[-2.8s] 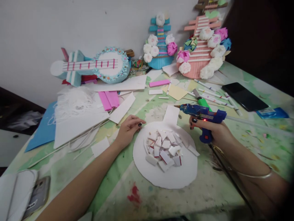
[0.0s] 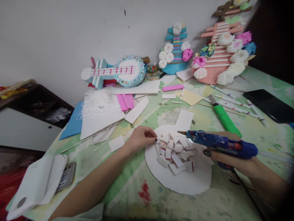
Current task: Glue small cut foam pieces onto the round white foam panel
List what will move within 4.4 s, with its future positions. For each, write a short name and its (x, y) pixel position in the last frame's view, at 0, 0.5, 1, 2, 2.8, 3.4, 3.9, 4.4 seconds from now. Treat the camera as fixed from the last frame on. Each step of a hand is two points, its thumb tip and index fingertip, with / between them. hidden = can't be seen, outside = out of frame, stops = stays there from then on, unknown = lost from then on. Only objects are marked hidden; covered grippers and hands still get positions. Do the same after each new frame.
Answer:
blue hot glue gun: (221, 144) (221, 145) (225, 143) (229, 136) (235, 131) (226, 137) (219, 140) (206, 154)
narrow white foam strip: (209, 160) (209, 160) (209, 160) (209, 160) (170, 146) (148, 138) (157, 142) (162, 148)
left hand: (156, 140)/(157, 139) (158, 139)/(160, 139) (157, 141)/(160, 138) (155, 136)/(157, 134) (228, 188)/(220, 183) (152, 139)/(149, 136) (157, 144)/(156, 138) (162, 151)/(160, 145)
right hand: (206, 152)/(203, 151) (207, 151)/(208, 154) (209, 150)/(206, 147) (212, 143)/(211, 141) (217, 136)/(215, 134) (209, 146)/(210, 143) (205, 151)/(204, 148) (198, 167)/(192, 163)

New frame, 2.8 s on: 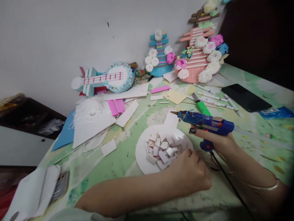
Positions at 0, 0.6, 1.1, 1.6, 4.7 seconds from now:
blue hot glue gun: (205, 123) (199, 129) (194, 133) (183, 146) (190, 143)
narrow white foam strip: (157, 144) (136, 139) (144, 141) (148, 146) (147, 145)
left hand: (206, 174)/(201, 172) (139, 139)/(137, 137) (143, 143)/(143, 138) (147, 149)/(146, 144) (145, 145)/(145, 144)
right hand: (191, 130)/(191, 128) (186, 139)/(188, 137) (183, 144)/(183, 141) (176, 159)/(174, 156) (179, 151)/(184, 156)

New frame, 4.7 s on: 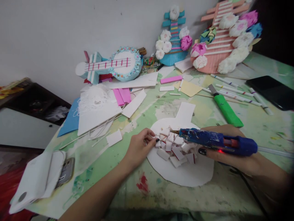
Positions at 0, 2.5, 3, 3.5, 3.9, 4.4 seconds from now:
blue hot glue gun: (217, 141) hidden hidden (200, 138) (196, 140) (206, 138)
round white foam panel with neck: (180, 152) (160, 129) (158, 132) stops
left hand: (155, 138)/(154, 137) (172, 152)/(177, 145) (175, 154)/(177, 155) (162, 155)/(162, 154) (161, 155)/(158, 157) (164, 157)/(164, 157)

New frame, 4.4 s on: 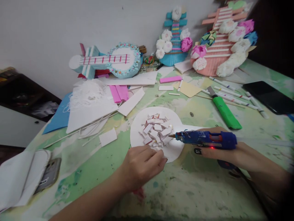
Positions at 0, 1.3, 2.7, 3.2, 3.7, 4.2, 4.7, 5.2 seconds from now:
blue hot glue gun: (207, 139) (211, 151) hidden hidden (221, 148) (216, 149) (217, 137) (223, 131)
small white foam piece: hidden (163, 152) (162, 148) (166, 154) (159, 146) (158, 142) (151, 137) (143, 144)
left hand: (163, 158)/(163, 158) (163, 156)/(159, 148) (161, 150)/(157, 147) (164, 157)/(160, 152) (158, 148)/(155, 144) (156, 145)/(152, 142) (149, 140)/(145, 137) (142, 146)/(138, 145)
right hand: (197, 150)/(190, 137) (205, 166)/(194, 148) unknown

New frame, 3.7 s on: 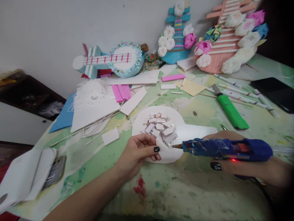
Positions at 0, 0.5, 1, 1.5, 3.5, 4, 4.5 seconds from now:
blue hot glue gun: (226, 149) (221, 150) (222, 138) (230, 131) (233, 126) stops
round white foam panel with neck: (158, 131) (158, 131) (158, 131) (158, 131) (158, 131) (158, 131) (170, 135)
small white foam piece: (161, 146) (159, 141) (152, 137) (145, 144) (148, 138) (149, 138) (152, 138)
left hand: (160, 148)/(157, 144) (158, 145)/(154, 141) (150, 140)/(147, 136) (144, 145)/(139, 144) (145, 142)/(145, 140) (146, 143)/(149, 140) (147, 148)/(153, 141)
right hand: (214, 165)/(204, 146) (208, 163)/(199, 145) (208, 151)/(202, 135) (211, 141)/(208, 134) (215, 137)/(209, 128) (215, 136)/(209, 127) (214, 136)/(206, 126)

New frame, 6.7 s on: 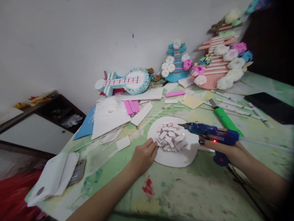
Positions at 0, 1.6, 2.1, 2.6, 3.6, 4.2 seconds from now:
blue hot glue gun: (211, 133) outside hidden hidden hidden hidden
round white foam panel with neck: (173, 141) (173, 141) (167, 131) (174, 99) (155, 124) (158, 133)
left hand: (156, 147)/(158, 147) (146, 139)/(146, 135) (142, 134)/(141, 127) (149, 140)/(149, 130) (137, 128)/(141, 125) (153, 159)/(158, 148)
right hand: (200, 141)/(196, 134) (287, 167)/(284, 152) (203, 139)/(198, 129) (199, 124)/(206, 113) (198, 124)/(195, 119) (189, 125)/(186, 125)

